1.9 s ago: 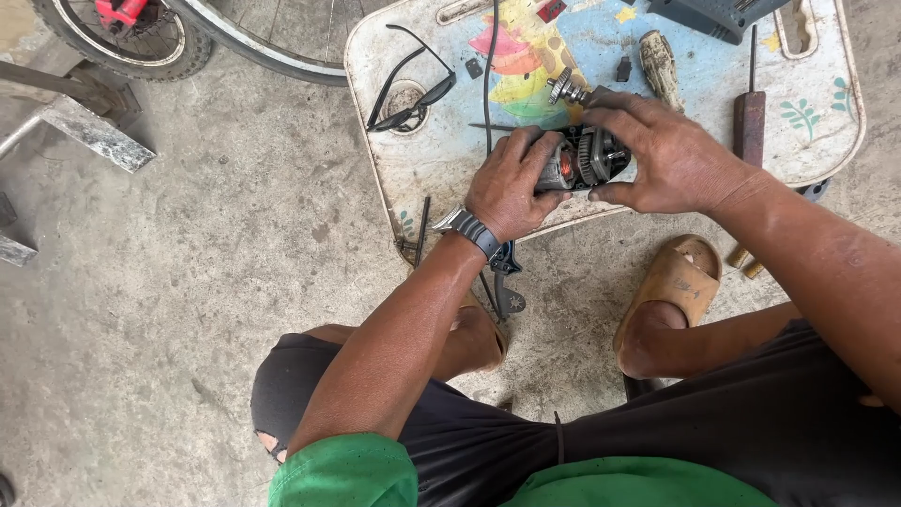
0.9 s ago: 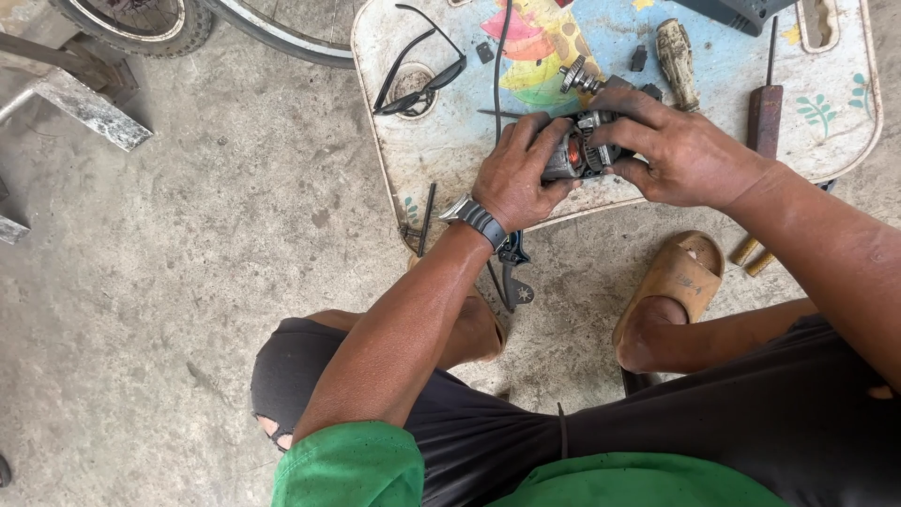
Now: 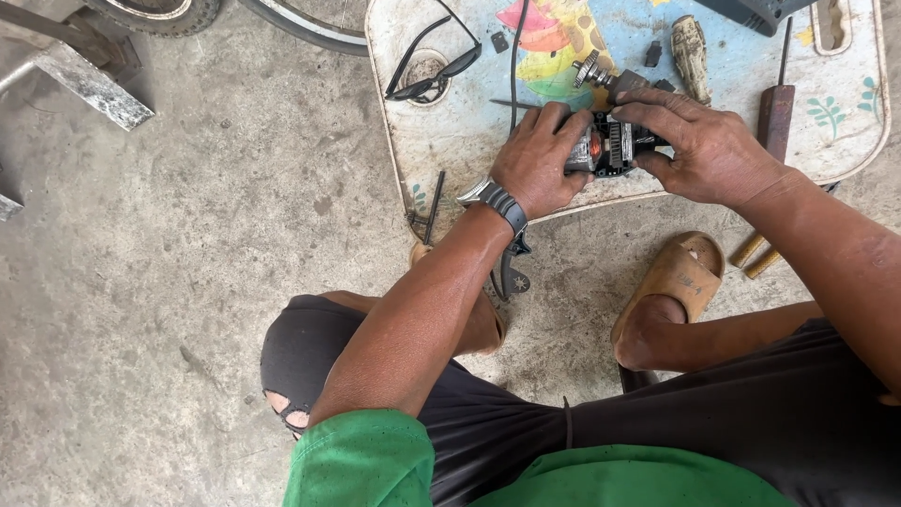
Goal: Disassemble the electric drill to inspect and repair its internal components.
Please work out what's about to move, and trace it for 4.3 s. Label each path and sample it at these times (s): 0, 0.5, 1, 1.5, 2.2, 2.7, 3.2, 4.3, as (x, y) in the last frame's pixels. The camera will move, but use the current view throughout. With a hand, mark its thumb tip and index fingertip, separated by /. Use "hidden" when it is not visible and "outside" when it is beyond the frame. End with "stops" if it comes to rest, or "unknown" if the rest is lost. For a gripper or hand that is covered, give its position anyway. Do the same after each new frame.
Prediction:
opened teal electric drill with exposed motor: (580, 149) (581, 154) (553, 155) (540, 153) (541, 158) (548, 155) (544, 154) (539, 154)
left hand: (590, 182)/(589, 114) (590, 183)/(591, 117) (496, 100)/(482, 70) (509, 182)/(500, 151) (502, 165)/(502, 154) (503, 161)/(504, 143) (519, 161)/(501, 110) (528, 199)/(507, 131)
right hand: (642, 157)/(618, 111) (638, 169)/(602, 119) (633, 163)/(603, 132) (615, 182)/(587, 121) (589, 169)/(591, 135) (597, 179)/(606, 137) (593, 178)/(598, 126) (571, 187)/(569, 120)

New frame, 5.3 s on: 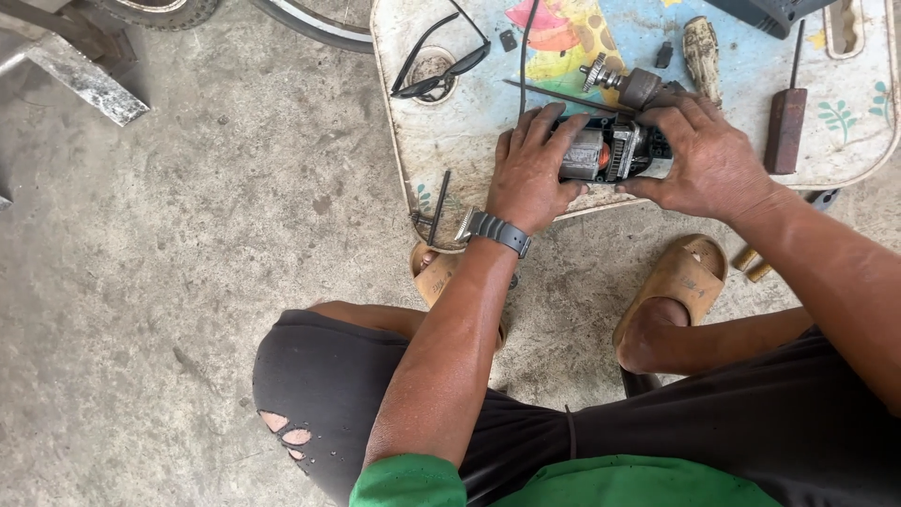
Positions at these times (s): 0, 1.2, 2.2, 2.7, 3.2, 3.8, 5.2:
opened teal electric drill with exposed motor: (574, 154) (583, 157) (579, 157) (583, 161) (554, 153) (586, 170) (599, 151)
left hand: (581, 193)/(585, 118) (588, 190)/(587, 134) (588, 189)/(581, 132) (588, 194)/(590, 135) (573, 186)/(586, 190) (588, 180)/(585, 174) (635, 177)/(602, 148)
right hand: (627, 190)/(647, 114) (644, 172)/(648, 122) (632, 181)/(639, 113) (625, 202)/(637, 119) (612, 193)/(626, 115) (635, 269)/(660, 215) (622, 228)/(678, 179)

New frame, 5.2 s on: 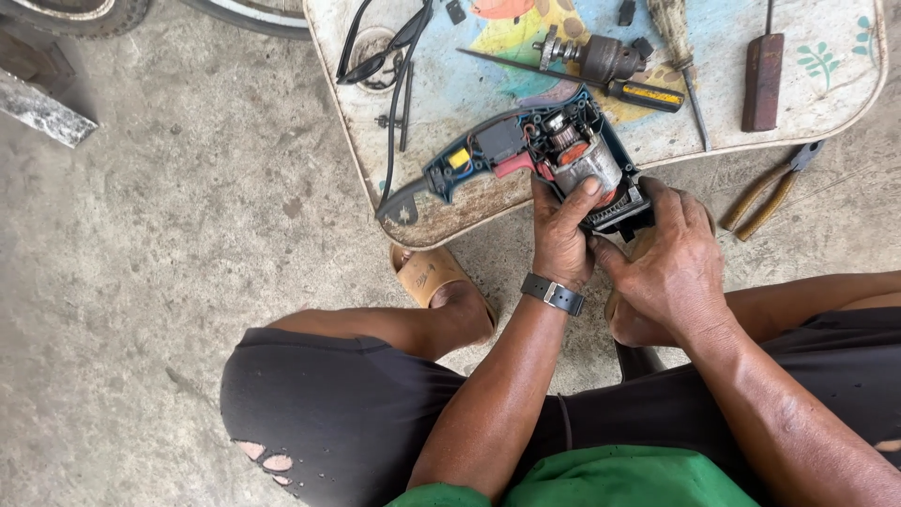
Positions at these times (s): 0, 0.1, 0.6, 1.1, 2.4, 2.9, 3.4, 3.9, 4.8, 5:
opened teal electric drill with exposed motor: (560, 155) (567, 157) (572, 177) (567, 180) (566, 183) (581, 179) (563, 165) (552, 157) stops
left hand: (602, 181)/(565, 149) (595, 182)/(567, 153) (605, 196)/(582, 161) (606, 205)/(590, 164) (615, 211)/(577, 170) (630, 211)/(594, 166) (582, 146)/(548, 146) (552, 140)/(547, 136) (577, 165)/(550, 126) (583, 164)/(552, 121)
right hand: (593, 239)/(649, 178) (598, 238)/(656, 173) (608, 243)/(668, 182) (615, 257)/(661, 183) (679, 204)/(650, 232) (693, 197)/(673, 242) (674, 178)/(678, 226) (675, 189)/(674, 162) (661, 196)/(656, 179) (658, 219)/(667, 172)

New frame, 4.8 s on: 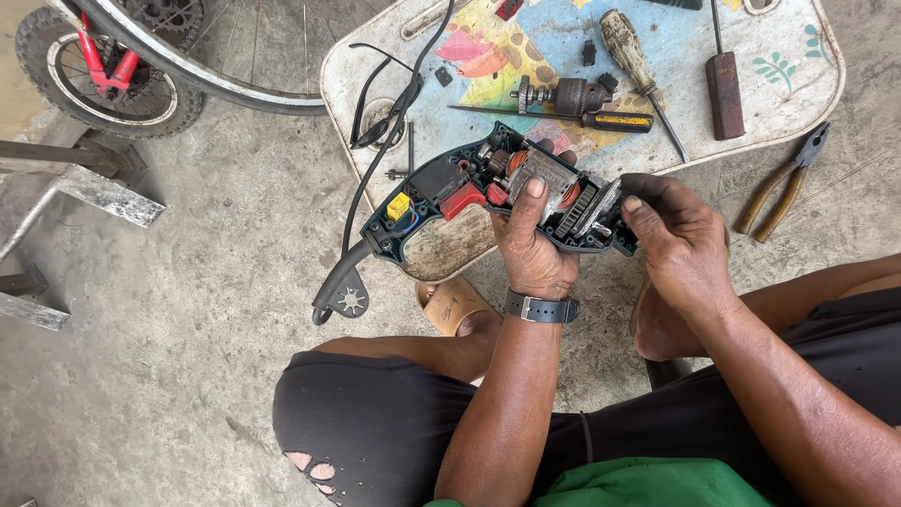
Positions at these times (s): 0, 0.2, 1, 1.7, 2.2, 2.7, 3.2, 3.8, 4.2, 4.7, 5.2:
opened teal electric drill with exposed motor: (515, 177) (517, 177) (529, 179) (541, 176) (531, 188) (523, 190) (543, 177) (541, 174) (538, 172) (549, 171) (522, 203)
left hand: (543, 184)/(517, 154) (547, 183)/(517, 149) (566, 189)/(518, 154) (583, 189)/(537, 157) (555, 210)/(551, 151) (544, 213)/(536, 144) (584, 185)/(550, 153) (572, 168)/(541, 152) (557, 166)/(544, 152) (594, 186)/(553, 155) (570, 222)/(554, 166)
right hand: (632, 202)/(626, 187) (621, 223)/(626, 179) (605, 240)/(627, 194) (618, 235)/(645, 199) (612, 255)/(637, 211) (626, 253)/(649, 203) (619, 243)/(655, 197) (603, 241)/(642, 184) (614, 248)/(631, 191) (640, 217)/(658, 183) (641, 213)/(638, 188)

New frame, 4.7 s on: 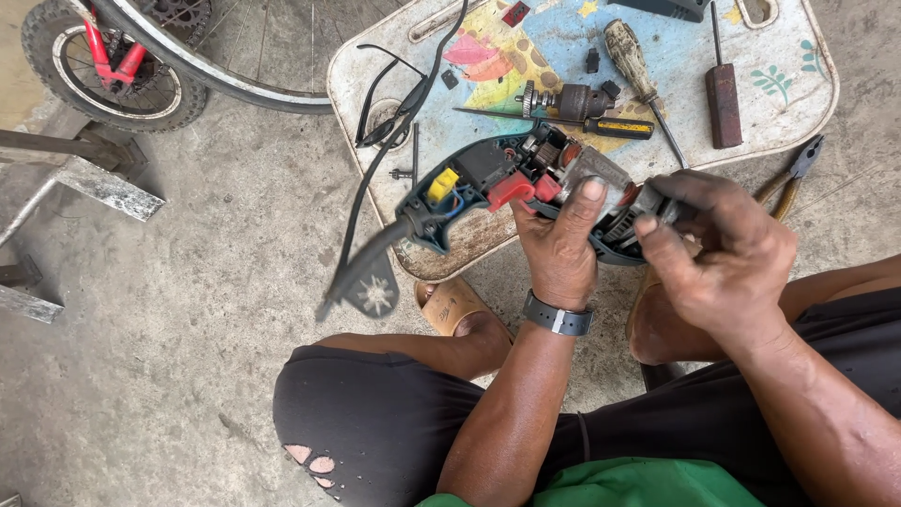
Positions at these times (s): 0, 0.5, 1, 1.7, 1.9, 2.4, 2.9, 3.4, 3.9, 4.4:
opened teal electric drill with exposed motor: (555, 172) (527, 202) (523, 267) (507, 301) (514, 291) (531, 279) (541, 261) (539, 280) (538, 231) (532, 208)
left hand: (599, 187)/(558, 156) (574, 222)/(558, 168) (500, 259)/(518, 168) (480, 372)/(485, 187) (513, 340)/(492, 179) (546, 319)/(513, 173) (520, 208)/(574, 170) (579, 316)/(539, 191) (562, 252)/(589, 164) (551, 197)/(582, 160)
right hand: (644, 218)/(661, 186) (645, 214)/(642, 190) (598, 346)/(675, 266) (593, 396)/(665, 301) (599, 389)/(672, 290) (612, 385)/(667, 291) (620, 350)/(675, 264) (622, 358)/(665, 269) (608, 327)/(660, 231) (606, 273)/(644, 204)

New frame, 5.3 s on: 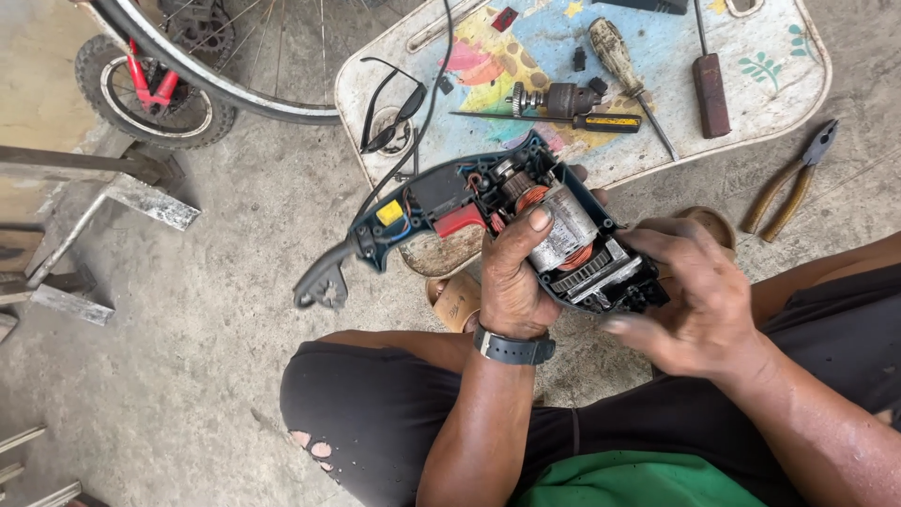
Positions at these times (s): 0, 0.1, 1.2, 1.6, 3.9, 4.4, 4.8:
opened teal electric drill with exposed motor: (527, 211) (520, 203) (507, 177) (499, 181) (491, 155) (495, 158) (498, 160)
pliers with yellow-brown handles: (794, 179) (794, 179) (794, 179) (794, 179) (706, 144) (644, 204) (659, 194)
left hand: (543, 217)/(575, 175) (542, 221)/(565, 164) (447, 193)/(502, 176) (469, 195)/(484, 196) (551, 249)/(495, 210) (554, 250)/(499, 213) (561, 261)/(501, 216)
right hand: (604, 328)/(630, 238) (662, 273)/(638, 225) (563, 194)/(545, 222) (549, 194)/(533, 225) (736, 200)/(658, 134) (671, 248)/(633, 190) (668, 249)/(640, 185)

